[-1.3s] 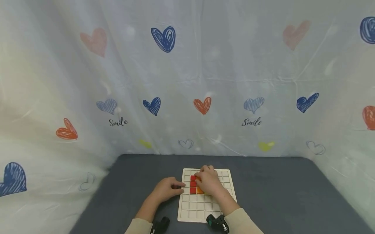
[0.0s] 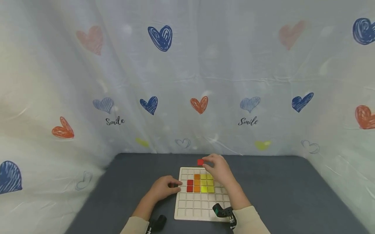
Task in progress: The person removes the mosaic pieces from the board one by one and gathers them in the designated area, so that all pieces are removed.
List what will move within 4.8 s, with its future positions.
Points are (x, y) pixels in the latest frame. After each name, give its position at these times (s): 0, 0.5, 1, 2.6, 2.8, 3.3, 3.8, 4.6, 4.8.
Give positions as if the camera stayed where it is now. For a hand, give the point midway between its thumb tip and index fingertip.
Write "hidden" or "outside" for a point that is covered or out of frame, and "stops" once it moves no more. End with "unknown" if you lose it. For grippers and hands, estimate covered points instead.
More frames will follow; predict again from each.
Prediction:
red square tile: (200, 162) (219, 158) (229, 164) (233, 178) stops
right hand: (201, 163) (220, 159) (230, 164) (232, 165) (222, 162) (201, 165) (196, 175) (195, 173) (196, 170)

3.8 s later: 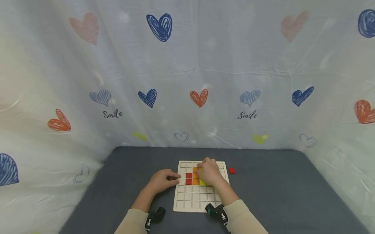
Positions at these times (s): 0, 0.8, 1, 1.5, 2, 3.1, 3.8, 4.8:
orange square tile: (195, 170) (194, 167) (195, 163) (208, 154) (225, 151) (241, 171) stops
right hand: (195, 168) (194, 166) (195, 163) (208, 154) (226, 151) (243, 171) (242, 160) (207, 159)

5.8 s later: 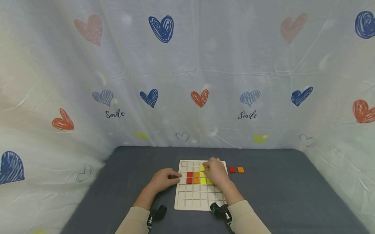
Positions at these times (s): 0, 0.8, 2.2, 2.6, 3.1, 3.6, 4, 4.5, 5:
yellow square tile: (202, 168) (203, 159) (242, 148) (251, 155) (251, 166) (250, 169) stops
right hand: (202, 168) (203, 159) (243, 148) (252, 155) (254, 167) (252, 169) (251, 163) (240, 155) (222, 156)

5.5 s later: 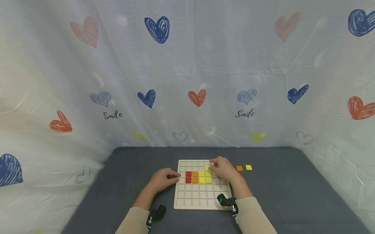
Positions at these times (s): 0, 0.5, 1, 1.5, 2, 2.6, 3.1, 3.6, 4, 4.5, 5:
yellow square tile: (207, 168) (208, 168) (207, 167) (207, 167) (213, 156) (232, 149) (250, 152) (257, 166) stops
right hand: (208, 165) (207, 168) (207, 167) (206, 166) (214, 156) (234, 148) (251, 152) (260, 166) (260, 166) (258, 160) (238, 150)

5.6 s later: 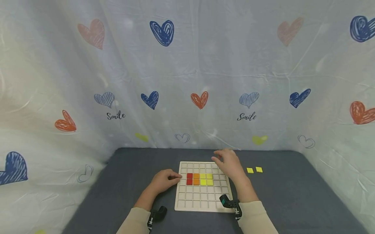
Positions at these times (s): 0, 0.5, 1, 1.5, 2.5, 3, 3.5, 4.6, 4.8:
red square tile: (190, 176) (190, 176) (190, 176) (189, 175) (199, 168) (213, 166) (231, 173) (233, 179) (233, 179)
right hand: (212, 157) (192, 172) (190, 177) (188, 174) (199, 168) (214, 167) (233, 174) (236, 175) (234, 170)

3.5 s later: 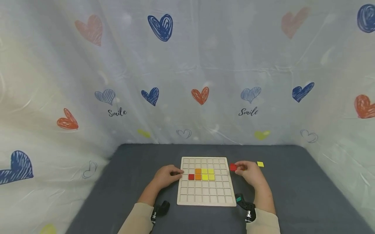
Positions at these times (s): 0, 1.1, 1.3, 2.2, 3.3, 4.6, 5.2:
orange square tile: (198, 171) (198, 171) (198, 171) (198, 171) (197, 166) (239, 154) (245, 167)
right hand: (235, 169) (237, 170) (235, 165) (198, 164) (197, 166) (241, 155) (248, 167)

